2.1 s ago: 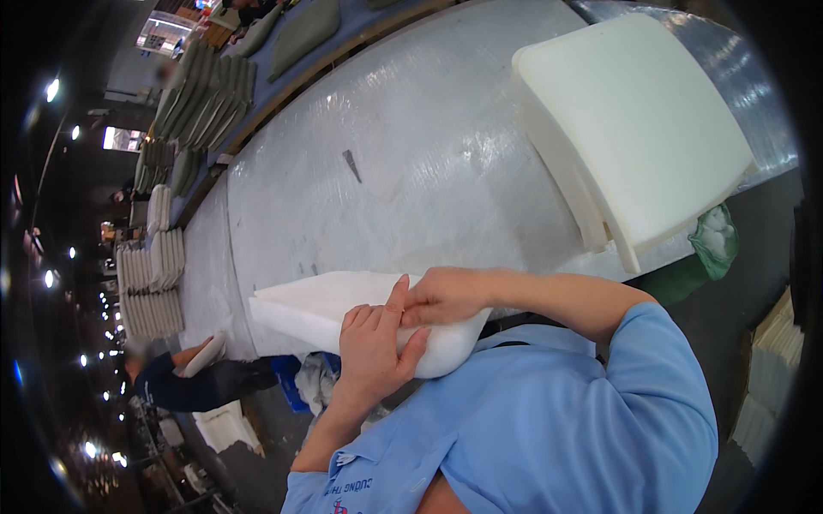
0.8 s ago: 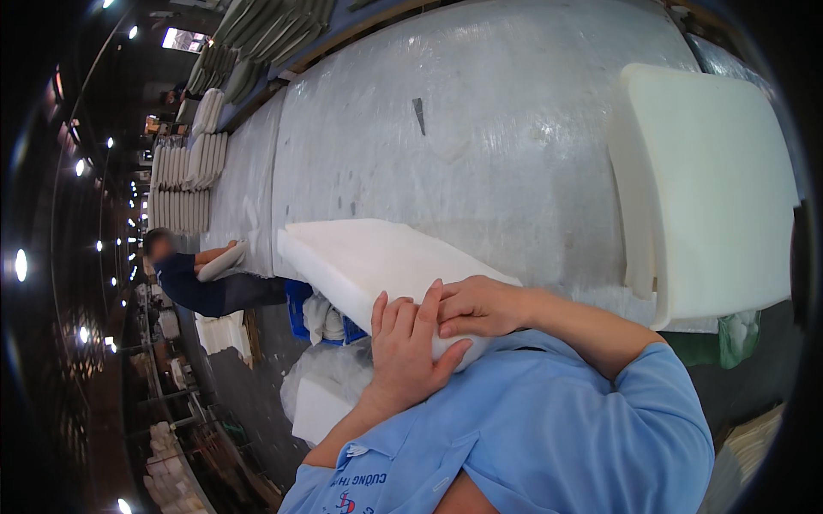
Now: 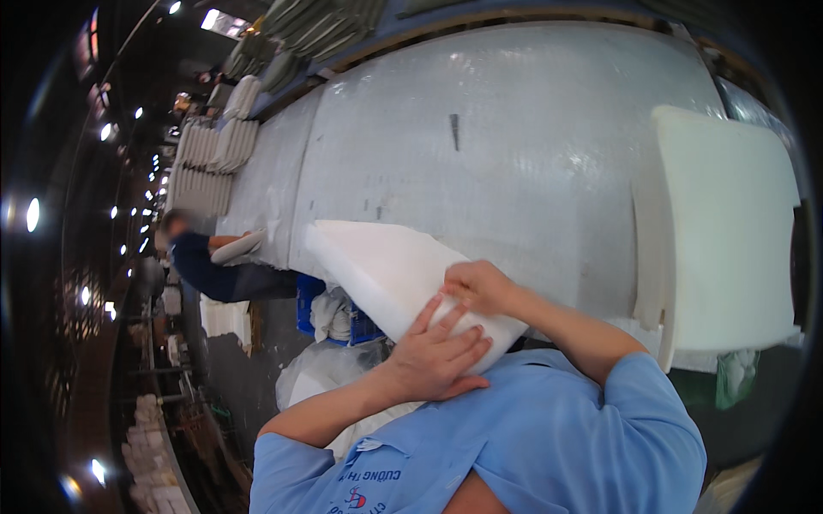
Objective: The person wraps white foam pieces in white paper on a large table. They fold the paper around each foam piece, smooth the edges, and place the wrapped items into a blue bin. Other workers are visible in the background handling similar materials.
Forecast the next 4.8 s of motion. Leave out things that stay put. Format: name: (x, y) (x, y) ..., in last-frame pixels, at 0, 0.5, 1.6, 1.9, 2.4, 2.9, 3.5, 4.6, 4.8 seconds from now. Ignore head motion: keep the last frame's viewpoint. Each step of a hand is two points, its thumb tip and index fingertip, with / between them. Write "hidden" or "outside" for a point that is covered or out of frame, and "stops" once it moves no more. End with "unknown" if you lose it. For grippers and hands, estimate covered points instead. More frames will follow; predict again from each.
white wrapped foam cushion: (399, 276) (414, 282) (402, 257) (470, 291) (463, 291) (473, 289) (489, 278) (462, 263) (450, 267)
left hand: (485, 383)/(487, 343) (382, 328)/(405, 310) (328, 290)/(324, 260) (362, 310)/(387, 260) (385, 273)/(409, 272) (404, 319)/(433, 267) (482, 298)/(489, 258) (370, 252)/(377, 228) (367, 265)/(371, 234)
right hand: (446, 290)/(452, 289) (547, 291)/(549, 293) (521, 257)/(526, 246) (598, 302)/(606, 290) (579, 297)/(590, 278) (547, 309)/(567, 281) (580, 316)/(582, 296) (554, 306)/(564, 284) (580, 291)/(581, 282)

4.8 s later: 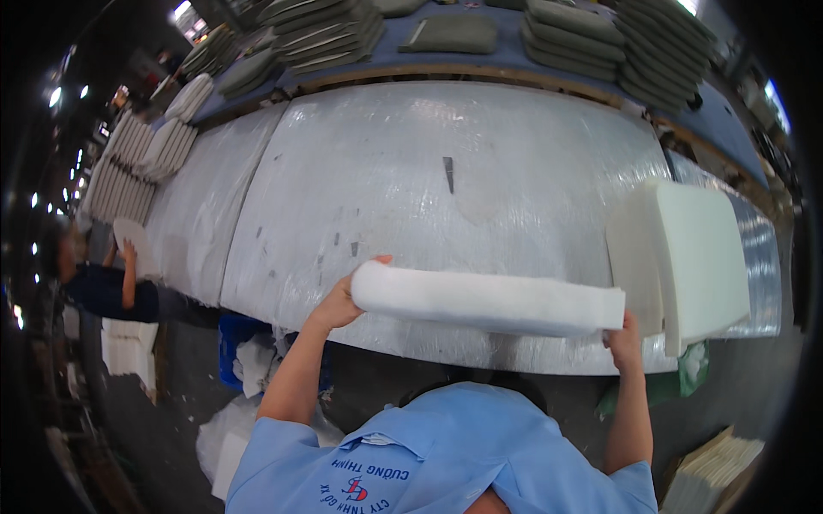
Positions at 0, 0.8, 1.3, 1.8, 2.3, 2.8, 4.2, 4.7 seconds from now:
white wrapped foam cushion: (489, 302) (494, 314) (490, 325) (480, 340) (504, 329) (524, 313) (514, 315) (494, 335)
left hand: (384, 301)/(390, 264) (396, 296)/(404, 273) (414, 321)/(363, 287) (410, 345)/(371, 304) (451, 347)/(447, 298) (549, 347)/(562, 285) (540, 341)/(549, 294) (547, 375)/(583, 296)
right hand: (601, 314)/(597, 307) (418, 312)/(440, 277) (390, 300)/(411, 307) (396, 282)/(430, 288) (706, 274)/(694, 288) (577, 437)/(579, 434) (706, 373)/(710, 368) (652, 384)/(695, 317)

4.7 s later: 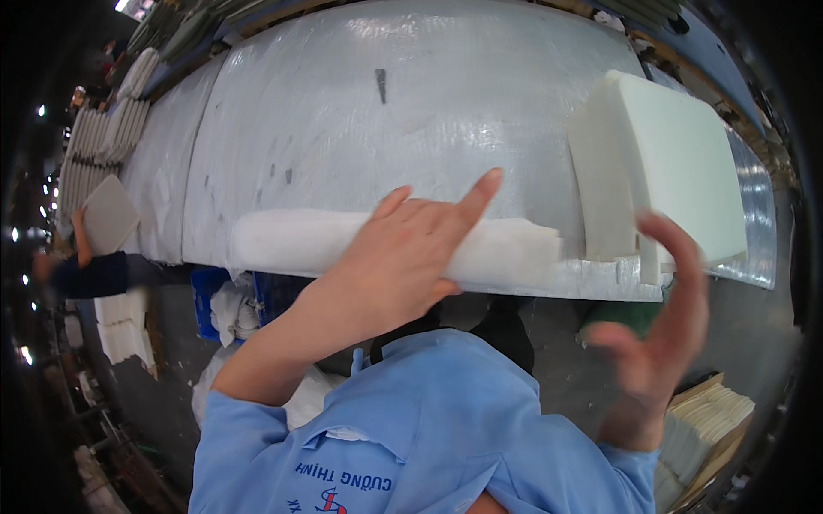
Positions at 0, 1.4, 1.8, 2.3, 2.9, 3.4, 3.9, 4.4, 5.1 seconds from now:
white wrapped foam cushion: (386, 244) (433, 216) (445, 205) (431, 205) (431, 205) hidden hidden hidden hidden
bundle of grey fabric covers: (234, 311) (234, 311) (234, 311) (234, 311) (234, 311) (234, 311) (234, 311) (234, 311) (221, 296)
left hand: (450, 293)/(483, 185) (339, 236)/(353, 238) (373, 257)/(367, 249) (358, 356)/(355, 358) (338, 430)/(346, 427) (339, 445)/(346, 442) (306, 446)/(322, 445) (293, 431)/(309, 429) (287, 425)/(301, 421)
right hand: (592, 319)/(666, 218) (520, 236)/(526, 225) (528, 241)/(558, 219) (472, 236)/(467, 211) (364, 248)/(377, 225) (268, 322)/(267, 317) (238, 324)/(235, 317) (246, 329)/(237, 316) (206, 271)/(202, 269)

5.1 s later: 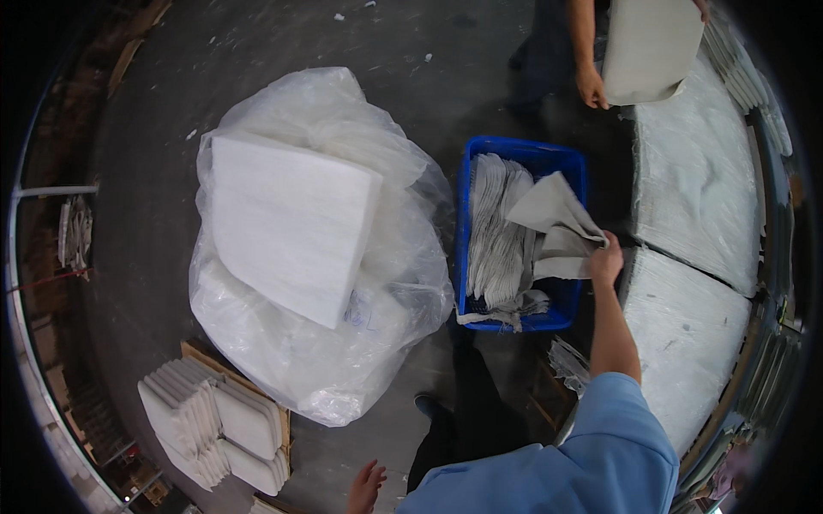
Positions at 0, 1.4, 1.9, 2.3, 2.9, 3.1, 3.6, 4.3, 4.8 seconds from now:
light grey fabric cover: hidden hidden hidden hidden hidden hidden (451, 233) (550, 315) outside
bundle of grey fabric covers: (547, 231) (511, 245) (569, 249) (493, 222) (486, 224) (480, 225) (490, 221) stops
left hand: (379, 464)/(379, 453) (383, 444)/(382, 436) (376, 451)/(375, 442) (375, 459)/(374, 449) (391, 471)/(390, 462) (400, 482)/(400, 477) (405, 477)/(408, 472) (354, 451)/(355, 439) (466, 488)/(498, 454)
right hand: (603, 250)/(605, 229) (524, 272)/(534, 267) (583, 273)/(588, 255) (439, 283)/(455, 255) (426, 235)/(430, 233) (414, 237)/(426, 232) (443, 229)/(442, 233) (588, 334)/(595, 312) outside

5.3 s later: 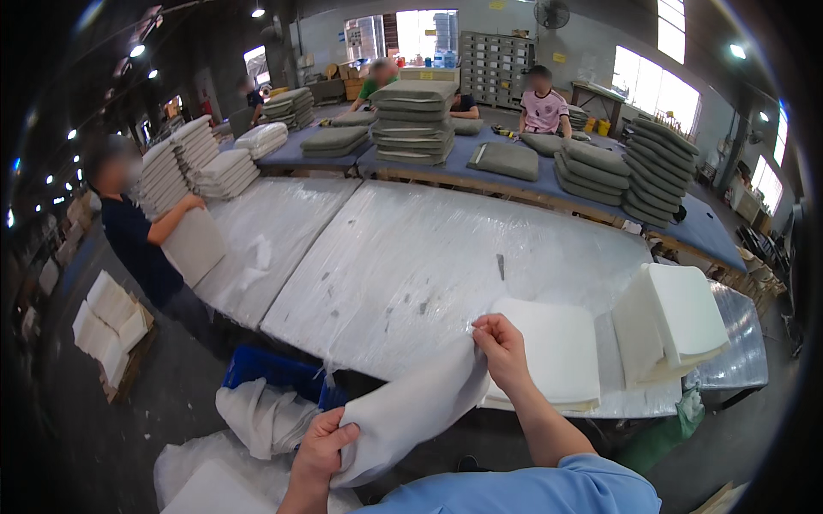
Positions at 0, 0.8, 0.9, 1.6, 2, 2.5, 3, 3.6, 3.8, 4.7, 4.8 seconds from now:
light grey fabric cover: (411, 409) (506, 339) (508, 339) (508, 336) (512, 338) (538, 356) (561, 338) (585, 327) (560, 376) (532, 394) (503, 362)
left hand: (353, 429)/(365, 411) (516, 335)/(523, 329) (519, 336)/(528, 326) (535, 350)/(547, 334) (547, 346)/(551, 342) (501, 324)/(505, 325) (636, 346)/(635, 345) (600, 337)/(599, 326) (506, 335)/(504, 328) (499, 451)/(475, 395) (532, 473)/(509, 411)
right hand: (476, 331)/(475, 326) (524, 347)/(530, 337) (528, 342)/(531, 336) (540, 336)/(540, 342) (550, 344)/(549, 349) (581, 360)/(578, 361) (560, 340)/(554, 340) (553, 319)/(547, 312) (516, 356)/(511, 346) (467, 397)/(465, 375) (449, 342)/(450, 323)

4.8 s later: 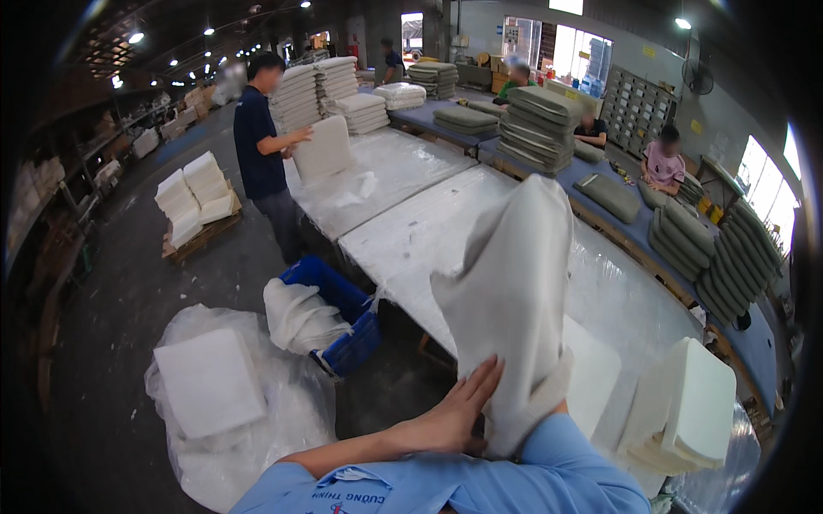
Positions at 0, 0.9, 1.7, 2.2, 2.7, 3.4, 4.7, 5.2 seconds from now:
light grey fabric cover: (512, 315) (421, 377) (437, 388) (451, 374) (480, 394) (475, 402) (401, 405) (427, 421)
left hand: (488, 440)/(498, 363) (378, 372)/(352, 374) (431, 349)/(438, 344) (514, 448)/(552, 412) (433, 353)/(433, 344) (431, 358)/(432, 351) (344, 375)/(352, 375) (444, 422)/(449, 422)
right hand: (477, 278)/(484, 264) (458, 360)/(445, 364) (508, 401)/(505, 400) (434, 351)/(430, 344) (455, 359)/(450, 352) (435, 366)/(437, 375) (442, 427)/(443, 430) (482, 401)/(471, 422)

